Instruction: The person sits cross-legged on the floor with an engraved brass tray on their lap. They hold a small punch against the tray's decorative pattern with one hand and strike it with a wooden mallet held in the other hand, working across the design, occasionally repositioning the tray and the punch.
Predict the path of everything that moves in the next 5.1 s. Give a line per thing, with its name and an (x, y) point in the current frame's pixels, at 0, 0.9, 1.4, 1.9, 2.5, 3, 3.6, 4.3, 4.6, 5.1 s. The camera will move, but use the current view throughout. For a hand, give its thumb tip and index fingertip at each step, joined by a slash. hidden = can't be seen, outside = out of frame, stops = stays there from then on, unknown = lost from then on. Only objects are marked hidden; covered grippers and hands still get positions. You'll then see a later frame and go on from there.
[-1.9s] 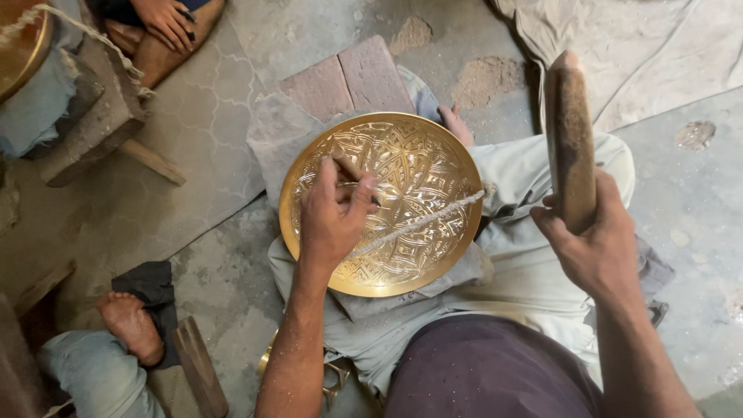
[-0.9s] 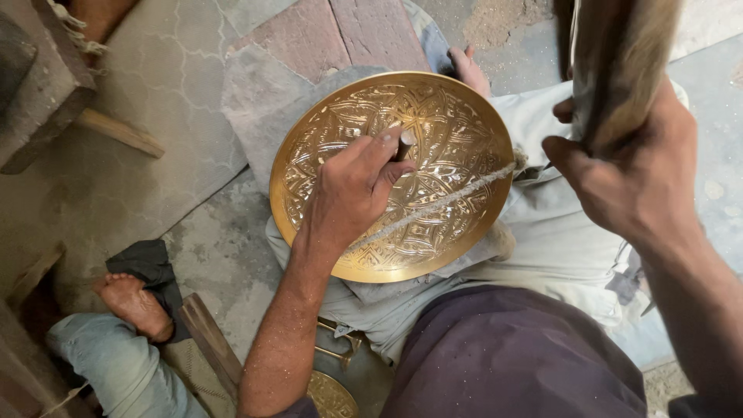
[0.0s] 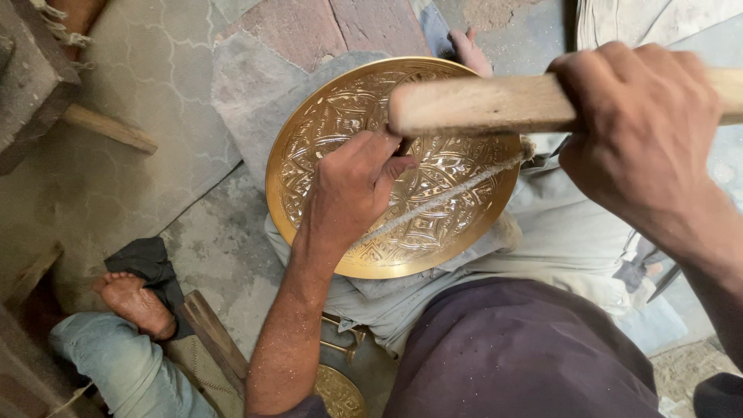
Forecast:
wooden mallet stick: (592, 101) (586, 71) (576, 64) (573, 64) (588, 42) (595, 40) (544, 68) (530, 57) (525, 52) (555, 34)
small metal punch: (403, 146) (396, 142) (393, 141) (391, 142) (387, 145) (384, 146) (385, 143) (378, 147) (382, 143) (375, 144)
left hand: (414, 157)/(409, 129) (410, 159)/(400, 127) (409, 158)/(398, 131) (408, 156)/(393, 132) (406, 157)/(391, 125) (401, 157)/(385, 126) (400, 156)/(385, 132) (393, 154)/(376, 128) stops
right hand: (576, 112)/(578, 67) (562, 111)/(571, 54) (558, 97)/(566, 41) (581, 75)/(574, 37) (573, 90)/(563, 31) (575, 78)/(564, 23) (573, 67)/(551, 29) (556, 90)/(543, 84) (577, 71)/(535, 50) (586, 72)/(584, 60)

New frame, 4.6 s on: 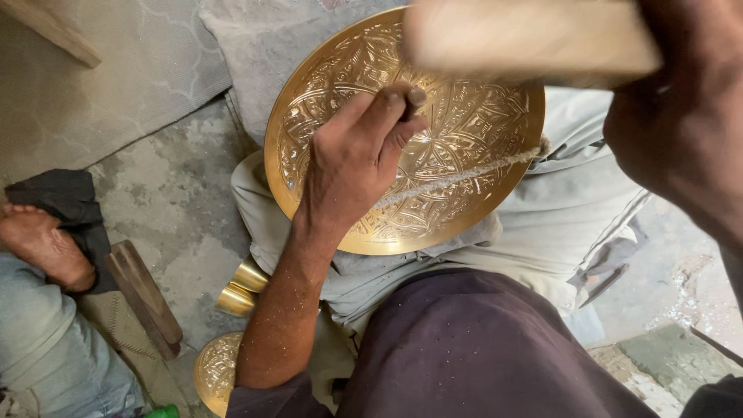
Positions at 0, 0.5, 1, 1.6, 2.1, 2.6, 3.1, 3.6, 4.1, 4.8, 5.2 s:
wooden mallet stick: (586, 41) (608, 33) (544, 55) (499, 66) (499, 100) (524, 47) (514, 55) (465, 50) (513, 59) (490, 78) (458, 59)
small metal punch: (412, 106) (404, 105) (401, 110) (396, 115) (393, 116) (390, 117) (382, 122) (378, 127) hidden hidden (367, 135)
left hand: (425, 122)/(410, 92) (419, 123)/(406, 88) (417, 122)/(402, 91) (415, 129)/(395, 104) (416, 131)/(397, 107) (411, 130)/(390, 111) (406, 133)/(384, 119) (404, 135)/(383, 125) (402, 136)/(379, 118) (398, 137)/(377, 130) (397, 140)/(376, 133)
right hand: (628, 74)/(602, 40) (625, 79)/(629, 66) (609, 65)/(592, 37) (535, 105)/(555, 51) (543, 96)/(537, 27) (551, 89)/(519, 42) (508, 74)/(493, 24) (531, 73)/(514, 42) (547, 66)/(517, 37) (492, 62)/(491, 35) (483, 37)/(506, 36)

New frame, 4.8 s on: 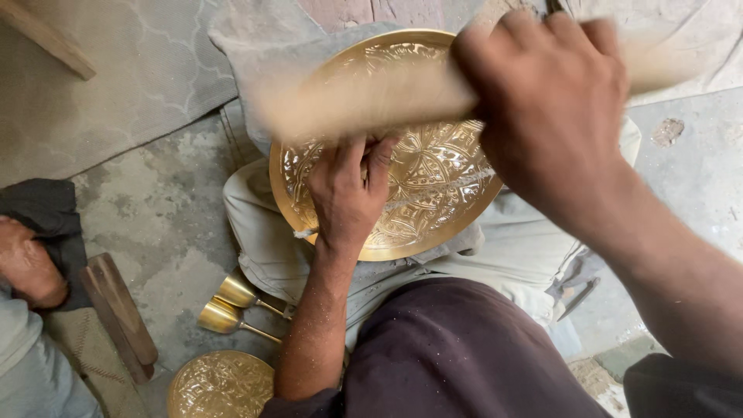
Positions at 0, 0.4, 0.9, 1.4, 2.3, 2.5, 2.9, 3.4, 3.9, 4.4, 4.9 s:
wooden mallet stick: (476, 84) (450, 69) (479, 64) (513, 60) (600, 209) (640, 274) (682, 398) (616, 383) (596, 249) (560, 13) (495, 31)
small metal punch: hidden (368, 137) hidden hidden (257, 135) (272, 145) (290, 274) (283, 307) (316, 200) (371, 117) (368, 122)
left hand: (395, 139)/(377, 133) (394, 142)/(376, 136) (392, 141)/(374, 130) (391, 143)/(372, 138) (274, 155)/(253, 128) (288, 158)/(267, 146) (308, 269)/(293, 270) (306, 309)/(294, 298) (338, 204)/(322, 189) (389, 129)/(369, 110) (391, 129)/(373, 114)
right hand: (477, 71)/(477, 49) (470, 52)/(488, 52) (486, 54)/(466, 41) (474, 49)/(472, 41) (558, 237)/(587, 217) (592, 281)/(606, 275) (640, 384)/(665, 373) (629, 333)/(617, 339) (667, 203)/(650, 212) (577, 40)/(576, 54) (562, 54)/(565, 65)

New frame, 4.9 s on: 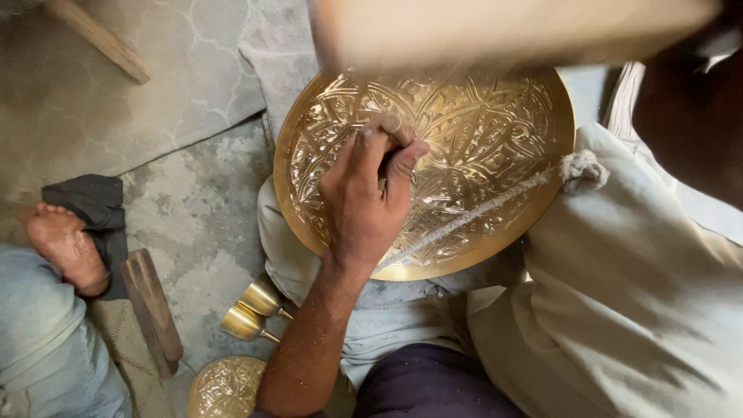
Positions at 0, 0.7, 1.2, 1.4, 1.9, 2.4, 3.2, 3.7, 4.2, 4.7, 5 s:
wooden mallet stick: (569, 26) (568, 68) (584, 86) (601, 101) (603, 88) (606, 76) (613, 114) outside outside outside outside
small metal punch: (398, 136) (413, 143) (427, 152) (441, 149) (430, 129) (441, 133) (358, 188) (275, 250) (294, 257) (344, 242) (419, 142)
left hand: (427, 146)/(404, 127) (431, 155)/(414, 125) (447, 154)/(440, 117) (445, 158)/(454, 125) (443, 150)/(434, 112) (447, 154)/(442, 121) (386, 189)/(363, 177) (305, 259)/(285, 255) (321, 265)/(296, 262) (379, 231)/(350, 213) (454, 149)/(431, 132)
right hand: (665, 54)/(667, 69) (657, 71)/(665, 81) (649, 77)/(660, 83) (645, 85)/(661, 91) (644, 89)/(662, 92) (634, 94)/(656, 94) (671, 158)/(697, 156) outside (727, 240)/outside outside (727, 206)/outside

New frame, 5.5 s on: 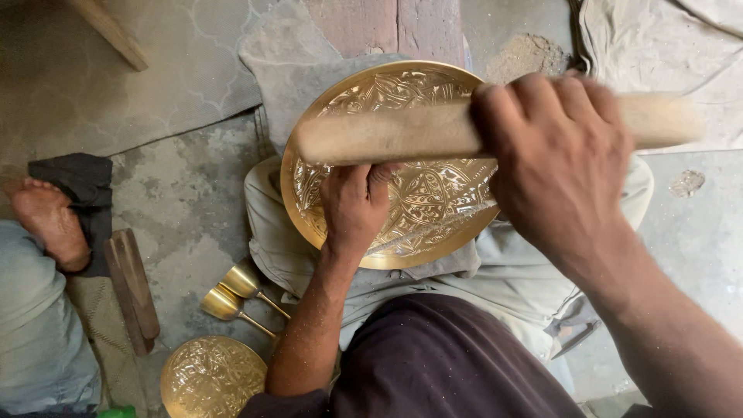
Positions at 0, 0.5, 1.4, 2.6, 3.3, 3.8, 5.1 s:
wooden mallet stick: (499, 128) (467, 83) (581, 149) (569, 159) (589, 143) (559, 143) (554, 133)
small metal punch: (381, 154) (385, 151) (398, 141) (419, 155) (418, 149) (414, 149) (409, 148)
left hand: (398, 158)/(385, 150) (404, 158)/(390, 151) (411, 153)/(401, 127) (425, 167)/(427, 140) (422, 163)/(426, 139) (414, 162)/(422, 138) (411, 163)/(414, 136)
right hand: (504, 111)/(501, 86) (503, 102)/(504, 84) (537, 200)/(572, 160) (592, 177)/(603, 143) (582, 170)/(589, 128) (576, 172)/(596, 134) (562, 167)/(572, 123)

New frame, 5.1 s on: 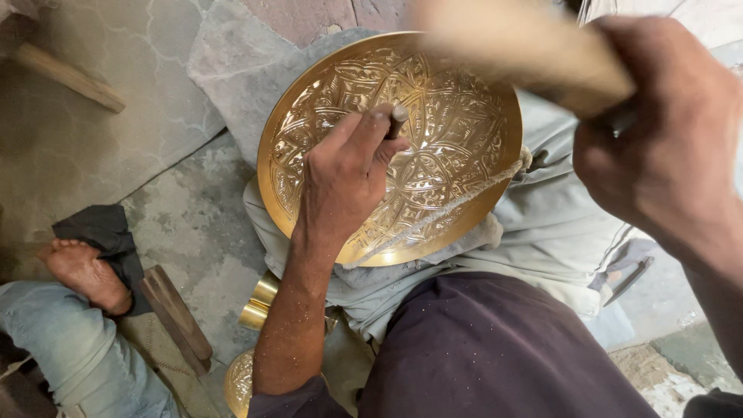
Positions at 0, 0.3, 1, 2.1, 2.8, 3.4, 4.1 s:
wooden mallet stick: (569, 64) (614, 58) (583, 39) (628, 12) outside (518, 106) (498, 61)
small metal punch: (395, 125) (394, 126) (397, 119) (389, 115) (375, 121) (370, 127) (353, 142)
left hand: (401, 141)/(397, 110) (402, 140)/(396, 108) (407, 138)/(395, 107) (401, 136)/(385, 108) (389, 137)/(369, 108) (387, 135)/(368, 111) (382, 144)/(349, 124)
right hand: (587, 104)/(592, 45) (600, 91)/(595, 41) (594, 80)/(594, 37) (583, 53)/(563, 30) (554, 73)/(552, 28) (525, 99)/(503, 31) (509, 74)/(505, 28)

